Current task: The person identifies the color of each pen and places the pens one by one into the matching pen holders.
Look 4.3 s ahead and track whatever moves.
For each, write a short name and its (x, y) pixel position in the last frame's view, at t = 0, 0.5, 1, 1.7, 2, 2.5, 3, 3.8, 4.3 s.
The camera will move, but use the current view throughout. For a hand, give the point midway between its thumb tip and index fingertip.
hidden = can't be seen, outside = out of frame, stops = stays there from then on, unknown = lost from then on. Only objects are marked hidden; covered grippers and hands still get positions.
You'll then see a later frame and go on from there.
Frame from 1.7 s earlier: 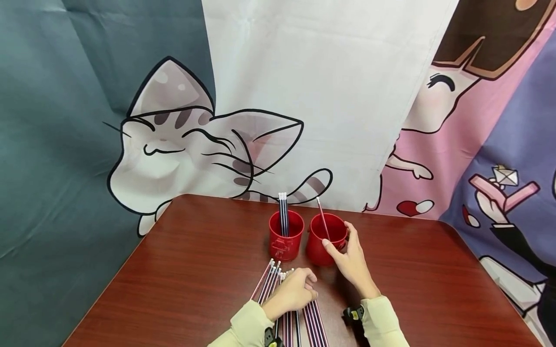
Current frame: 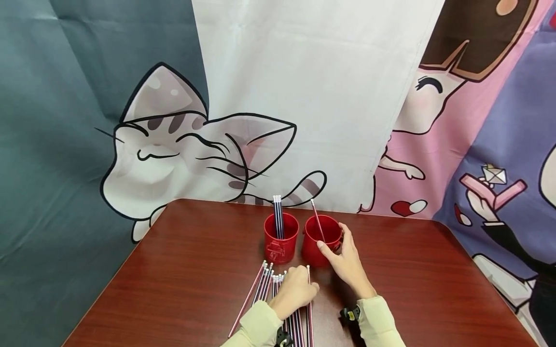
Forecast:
red striped pencil: (311, 306) (309, 275) (306, 238) (316, 206) (318, 211) (314, 225) (315, 234) (319, 223) (319, 223)
left hand: (310, 290) (310, 257) (311, 223) (323, 189) (325, 195) (318, 213) (316, 225) (308, 223) (284, 224)

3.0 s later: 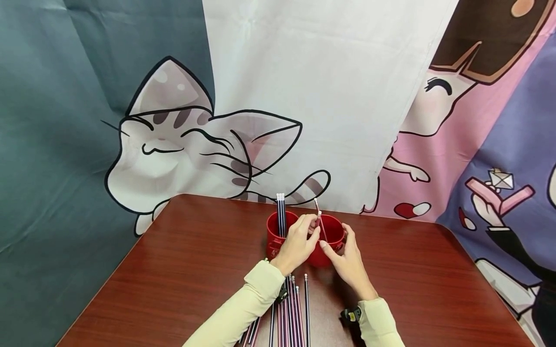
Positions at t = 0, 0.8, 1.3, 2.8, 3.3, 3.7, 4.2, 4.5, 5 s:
red striped pencil: (319, 234) (322, 223) stops
blue striped pencil: (308, 310) (308, 310) (308, 310) (308, 310) (308, 310) (308, 314) (307, 306) (305, 287) (306, 240)
left hand: (319, 225) (311, 223) (287, 223) (277, 229) stops
right hand: (332, 235) (332, 235) (333, 236) (318, 258) (307, 296) (305, 295) (302, 285) (305, 263) (307, 221)

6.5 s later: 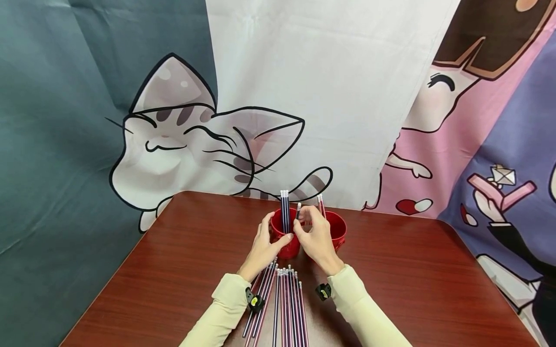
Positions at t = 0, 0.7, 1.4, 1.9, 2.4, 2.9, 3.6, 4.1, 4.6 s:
blue striped pencil: (295, 227) (293, 227) (295, 211) stops
left hand: (281, 225) (281, 224) (281, 225) (281, 225) (279, 226) (276, 249) (311, 322) (305, 309) (305, 306)
right hand: (296, 218) (295, 223) (326, 218) (333, 225) (335, 230) stops

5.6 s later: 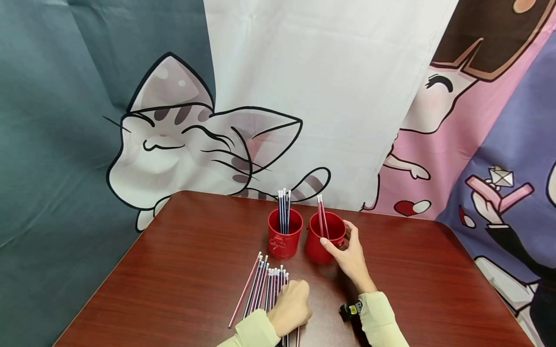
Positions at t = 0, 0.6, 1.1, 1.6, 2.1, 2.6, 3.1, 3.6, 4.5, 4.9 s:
red striped pencil: (300, 325) (303, 299) (313, 240) (321, 204) (323, 210) (318, 224) (318, 227) (318, 230) (316, 220) (316, 220)
left hand: (303, 308) (309, 276) (315, 221) (325, 184) (329, 193) (322, 213) (321, 219) (319, 221) (281, 219) (279, 223)

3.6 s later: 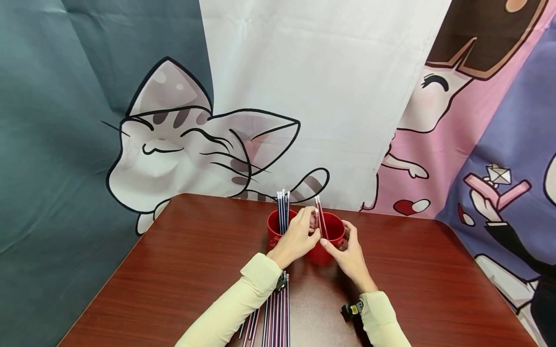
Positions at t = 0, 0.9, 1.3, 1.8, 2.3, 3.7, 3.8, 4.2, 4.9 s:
red striped pencil: (317, 230) (310, 219) stops
blue striped pencil: (288, 312) (288, 312) (288, 312) (288, 312) (288, 312) (295, 316) (296, 315) (295, 299) (302, 221)
left hand: (318, 221) (280, 220) (278, 224) stops
right hand: (333, 232) (332, 233) (332, 233) (334, 232) (314, 242) (291, 297) (290, 295) (291, 272) (305, 202)

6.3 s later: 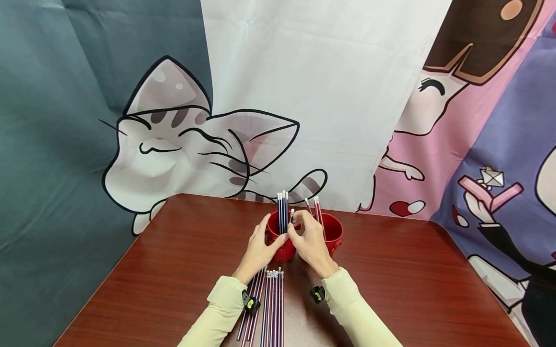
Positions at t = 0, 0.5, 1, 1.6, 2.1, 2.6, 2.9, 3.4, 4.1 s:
blue striped pencil: (289, 230) (287, 231) (272, 218) stops
left hand: (277, 225) (276, 225) (278, 226) (278, 225) (274, 226) (276, 249) (285, 275) (288, 295) (289, 296)
right hand: (291, 221) (289, 225) (318, 229) (329, 231) stops

